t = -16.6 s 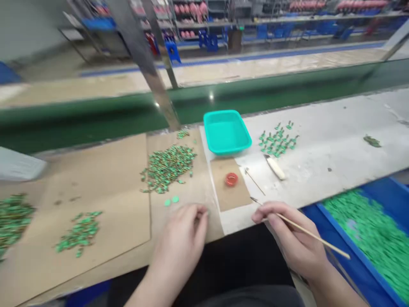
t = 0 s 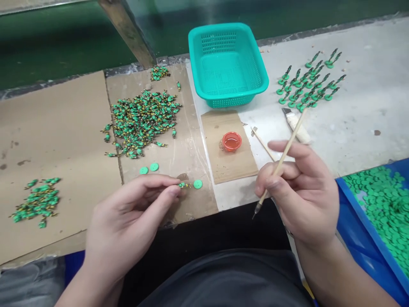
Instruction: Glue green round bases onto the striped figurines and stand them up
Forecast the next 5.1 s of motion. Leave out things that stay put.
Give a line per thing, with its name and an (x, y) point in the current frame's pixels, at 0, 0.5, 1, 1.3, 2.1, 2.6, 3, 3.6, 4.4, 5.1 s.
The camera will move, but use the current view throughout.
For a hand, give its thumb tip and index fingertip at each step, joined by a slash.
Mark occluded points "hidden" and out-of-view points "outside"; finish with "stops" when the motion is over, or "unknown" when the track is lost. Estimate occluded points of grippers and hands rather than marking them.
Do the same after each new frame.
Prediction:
wooden glue applicator stick with needle tip: (281, 161) (274, 164) (308, 157) (289, 156) (292, 156) (291, 156) (292, 156) (277, 166) (214, 175) (196, 163)
green striped figurine: (183, 185) (179, 185) (190, 182) (191, 182) (192, 183) (193, 183) (196, 183) (196, 183) (199, 183) (200, 184)
left hand: (175, 188)/(174, 188) (174, 188)/(170, 185) (181, 184)/(185, 186) (185, 185)/(187, 184) (185, 187)/(187, 186) (187, 187)/(187, 187) (190, 190)/(192, 190) (193, 188)/(192, 188) (195, 182)/(193, 181) (195, 184)/(196, 183)
right hand: (263, 173)/(274, 148) (265, 171)/(303, 119) (271, 174)/(257, 178) (263, 172)/(254, 178) (266, 169)/(256, 179) (267, 170)/(256, 179) (265, 172)/(255, 179) (242, 185)/(233, 190) (196, 207)/(200, 182) (197, 177)/(204, 193)

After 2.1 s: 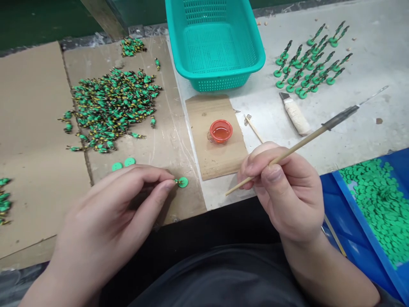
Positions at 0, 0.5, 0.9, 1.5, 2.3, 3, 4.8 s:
wooden glue applicator stick with needle tip: (294, 149) (293, 149) (294, 150) (274, 163) (192, 176) (171, 159) (164, 169)
green striped figurine: (176, 181) (177, 181) (180, 181) (181, 181) (185, 181) (186, 182) hidden
left hand: (168, 186)/(170, 185) (170, 186)/(170, 186) (173, 190)/(175, 190) (177, 186)/(176, 186) (179, 180)/(177, 178) (179, 183)/(181, 181) (181, 181)/(176, 173)
right hand: (261, 165)/(248, 177) (262, 168)/(249, 177) (260, 170)/(247, 178) (230, 187)/(220, 192) (165, 222)/(180, 183) (175, 177)/(186, 195) (183, 189)/(176, 191)

